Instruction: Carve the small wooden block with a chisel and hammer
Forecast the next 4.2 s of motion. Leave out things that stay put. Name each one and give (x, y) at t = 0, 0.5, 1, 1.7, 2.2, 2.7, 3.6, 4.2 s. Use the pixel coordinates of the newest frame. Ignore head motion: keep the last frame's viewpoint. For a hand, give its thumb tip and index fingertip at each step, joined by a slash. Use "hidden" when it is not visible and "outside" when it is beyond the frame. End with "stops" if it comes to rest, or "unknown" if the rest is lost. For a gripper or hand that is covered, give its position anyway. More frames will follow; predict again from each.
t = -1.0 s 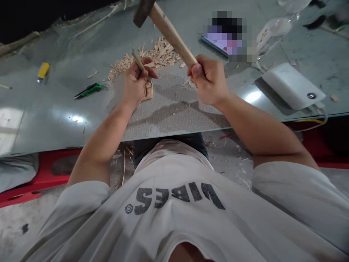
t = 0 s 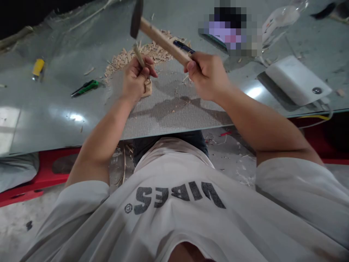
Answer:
wooden-handled hammer: (159, 40) (160, 40) (160, 40) outside (164, 8) outside (158, 34) (156, 20)
slim chisel: (141, 62) (141, 62) (142, 62) (148, 66) (152, 64) (142, 62) (140, 66) (139, 69)
left hand: (154, 66)/(151, 76) (148, 62)/(147, 65) (147, 65)/(149, 65) (154, 67)/(154, 68) (163, 62)/(158, 68) (149, 60)/(149, 63) (149, 62)/(148, 68) (149, 71)/(146, 75)
right hand: (175, 59)/(187, 76) (180, 52)/(191, 73) (181, 54)/(192, 72) (203, 15)/(210, 47) (197, 40)/(205, 57) (193, 5)/(187, 42) (179, 51)/(179, 67) (179, 45)/(186, 64)

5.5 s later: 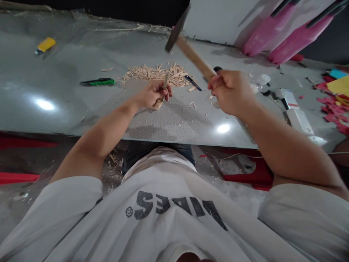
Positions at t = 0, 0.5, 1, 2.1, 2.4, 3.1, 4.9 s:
wooden-handled hammer: (191, 55) (187, 69) (188, 75) (195, 65) (198, 65) (193, 67) (193, 65)
left hand: (175, 91)/(167, 93) (174, 90)/(167, 94) (173, 93)/(166, 95) (171, 83)/(165, 89) (172, 84)/(166, 90) (169, 84)/(165, 90) (175, 89)/(168, 94)
right hand: (201, 75)/(208, 92) (197, 81)/(206, 96) (200, 86)/(209, 98) (200, 85)/(192, 94) (199, 84)/(192, 95) (195, 86)/(196, 96) (204, 87)/(206, 99)

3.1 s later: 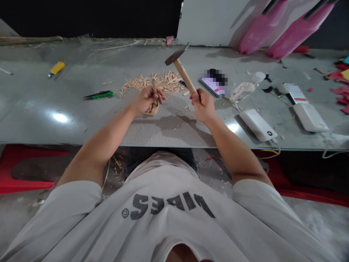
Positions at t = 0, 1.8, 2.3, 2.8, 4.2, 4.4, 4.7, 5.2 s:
wooden-handled hammer: (184, 74) (182, 73) (179, 74) (177, 76) (184, 61) (178, 77) (178, 83) (209, 34)
slim chisel: (155, 90) (161, 89) (160, 93) (157, 89) (161, 92) (161, 91) stops
left hand: (161, 92)/(160, 98) (170, 95)/(163, 100) (170, 98)/(164, 102) (162, 91)/(161, 96) (167, 95)/(163, 102) (169, 94)/(163, 102) stops
right hand: (187, 91)/(190, 100) (194, 91)/(199, 102) unknown

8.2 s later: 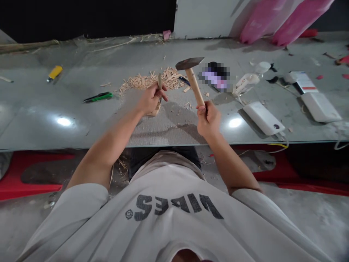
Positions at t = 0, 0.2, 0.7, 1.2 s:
wooden-handled hammer: (194, 84) (194, 85) (193, 85) (179, 79)
right hand: (199, 103)/(197, 110) (197, 103)/(196, 110) (197, 103)/(196, 110) (191, 89)/(199, 99)

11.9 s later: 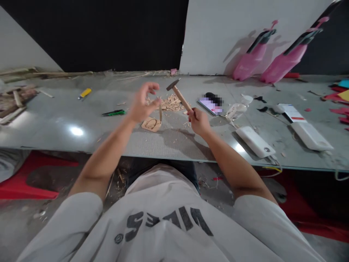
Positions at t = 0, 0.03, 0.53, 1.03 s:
wooden-handled hammer: (182, 98) (181, 98) (187, 85) (182, 85)
left hand: (166, 101)/(162, 92) (167, 102)/(162, 94) (168, 114)/(165, 116) (168, 115)/(165, 116)
right hand: (189, 111)/(186, 117) (189, 111)/(187, 117) (195, 102)/(195, 112) (197, 95)/(200, 106)

